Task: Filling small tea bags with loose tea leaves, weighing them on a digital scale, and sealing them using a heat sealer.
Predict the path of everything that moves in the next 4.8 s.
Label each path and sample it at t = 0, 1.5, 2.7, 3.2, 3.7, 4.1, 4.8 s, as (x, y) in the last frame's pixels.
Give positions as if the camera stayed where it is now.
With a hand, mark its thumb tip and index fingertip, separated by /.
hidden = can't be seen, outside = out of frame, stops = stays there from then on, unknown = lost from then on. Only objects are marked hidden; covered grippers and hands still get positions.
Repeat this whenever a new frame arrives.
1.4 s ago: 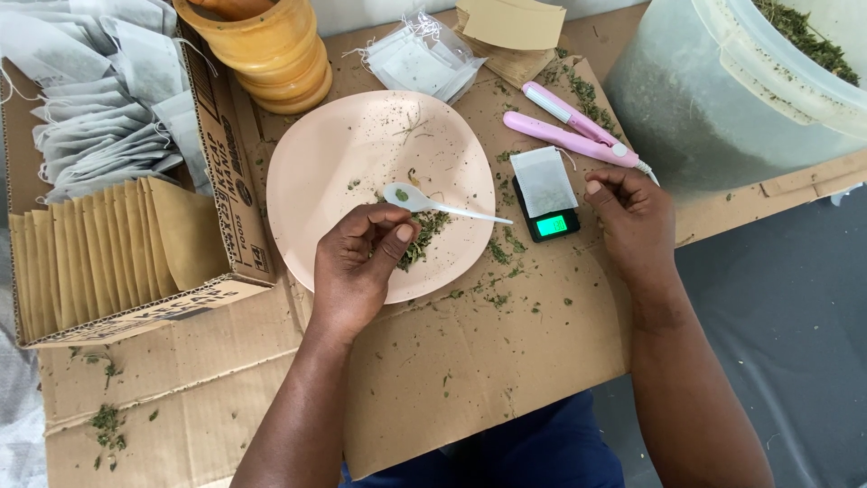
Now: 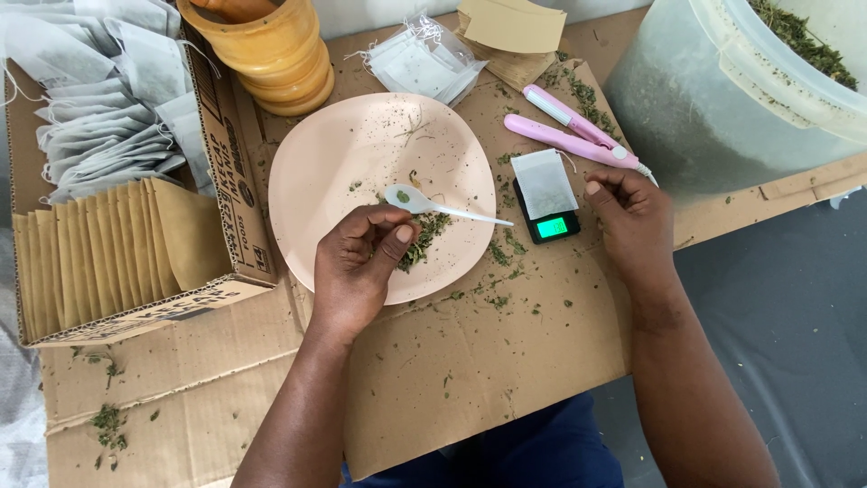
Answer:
white filled tea bag with string: (545, 183) (479, 184) (368, 208) (366, 214) (362, 233) (374, 241) (377, 242)
pink heat sealer: (577, 134) (577, 134) (546, 128) (411, 169) (316, 223) (339, 219) (349, 217)
left hand: (407, 231)/(408, 216) (404, 231)/(390, 190) (360, 207)/(363, 209) (352, 210)/(355, 202) (345, 205)/(352, 197) (362, 216)/(367, 211) (369, 218)/(370, 220)
right hand: (593, 183)/(588, 177) (483, 142)/(489, 153) (557, 147)/(573, 107) (467, 196)/(459, 117) (403, 230)/(383, 179) (411, 229)/(399, 188) (411, 229)/(402, 190)

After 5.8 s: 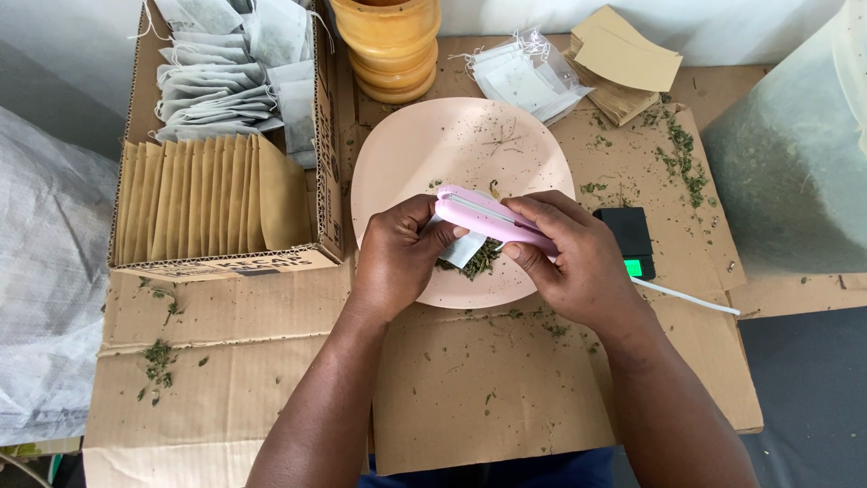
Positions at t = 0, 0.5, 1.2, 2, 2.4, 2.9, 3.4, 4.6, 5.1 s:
white filled tea bag with string: (461, 244) (462, 242) (461, 224) stops
right hand: (504, 239)/(503, 202) (508, 237)/(507, 202) (517, 233)/(521, 198) stops

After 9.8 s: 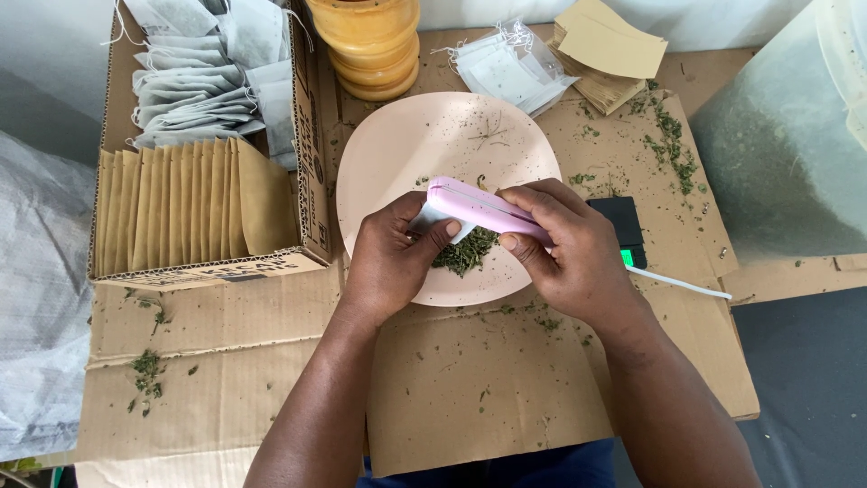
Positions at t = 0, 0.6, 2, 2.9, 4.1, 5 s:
white filled tea bag with string: (443, 218) (447, 228) (436, 205) (481, 243) (412, 310) (410, 308)
pink heat sealer: (492, 210) (494, 211) (640, 157) (653, 172) stops
left hand: (454, 226)/(454, 207) (453, 222)/(455, 207) (429, 200)/(434, 206) (483, 235)/(489, 229) (397, 290)/(397, 283) (387, 289)/(370, 264)
right hand: (499, 231)/(500, 196) (498, 234)/(498, 189) (649, 179)/(653, 176) (500, 223)/(497, 215) (520, 202)/(510, 196) (641, 108)/(627, 93)

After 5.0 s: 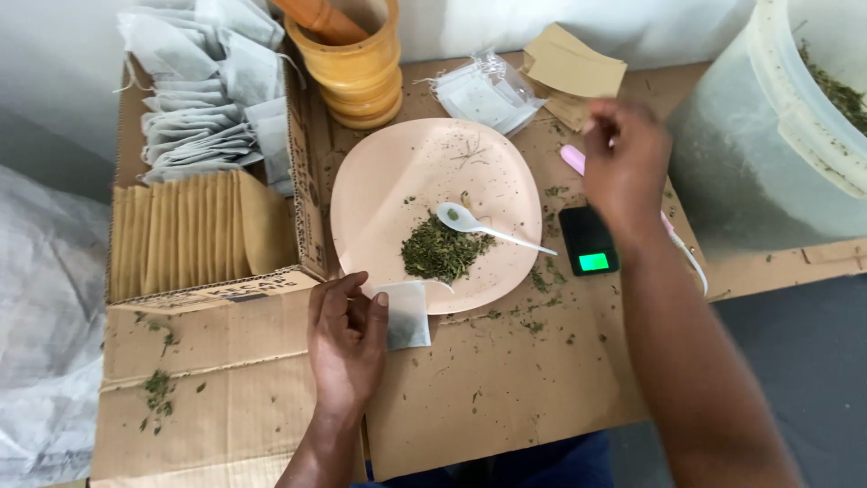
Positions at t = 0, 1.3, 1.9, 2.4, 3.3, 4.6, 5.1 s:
brown kraft paper pouch: (578, 66) (573, 56) (452, 161) (430, 200) (432, 220) (438, 205) (441, 203)
left hand: (378, 299)/(362, 277) (403, 269)/(396, 246) (449, 180)/(437, 126) (417, 189)/(421, 170) (417, 203)/(433, 180) (429, 197)/(430, 180) (432, 191)/(431, 179)
right hand: (598, 124)/(584, 112) (618, 75)/(611, 82) (463, 167)/(472, 138) (462, 212)/(459, 189) (464, 232)/(451, 221) (463, 211)/(459, 213) (449, 226)/(447, 212)

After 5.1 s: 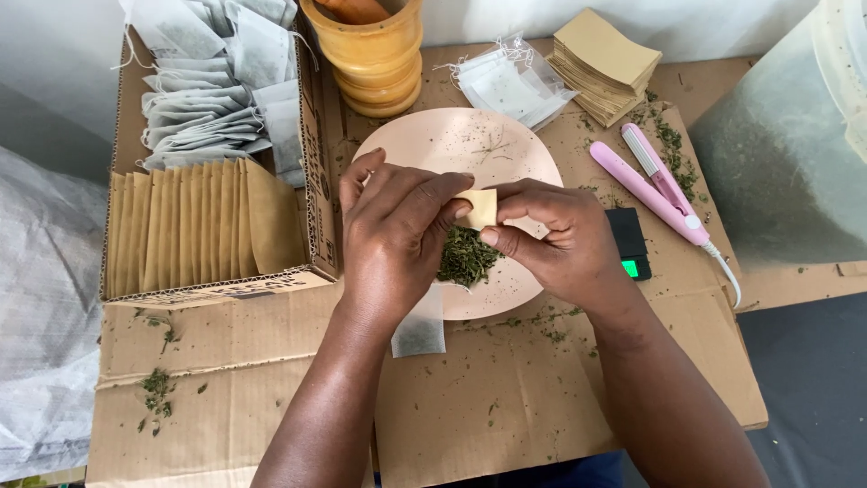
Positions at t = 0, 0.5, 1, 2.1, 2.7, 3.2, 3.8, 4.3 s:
brown kraft paper pouch: (477, 207) (475, 196) (491, 206) (474, 208) (483, 232) (454, 204) (480, 234) (472, 219)
left hand: (465, 194)/(466, 180) (447, 194)/(440, 183) (460, 208)/(464, 201) (400, 168)/(415, 157) (460, 273)/(478, 167) (440, 248)/(442, 143) (471, 265)/(481, 177) (416, 239)/(434, 165)
right hand: (481, 231)/(479, 217) (497, 209)/(508, 209) (479, 223)/(482, 207) (494, 224)/(484, 210) (466, 234)/(481, 222) (494, 215)/(483, 218) (488, 241)/(499, 258) (505, 230)/(506, 250)

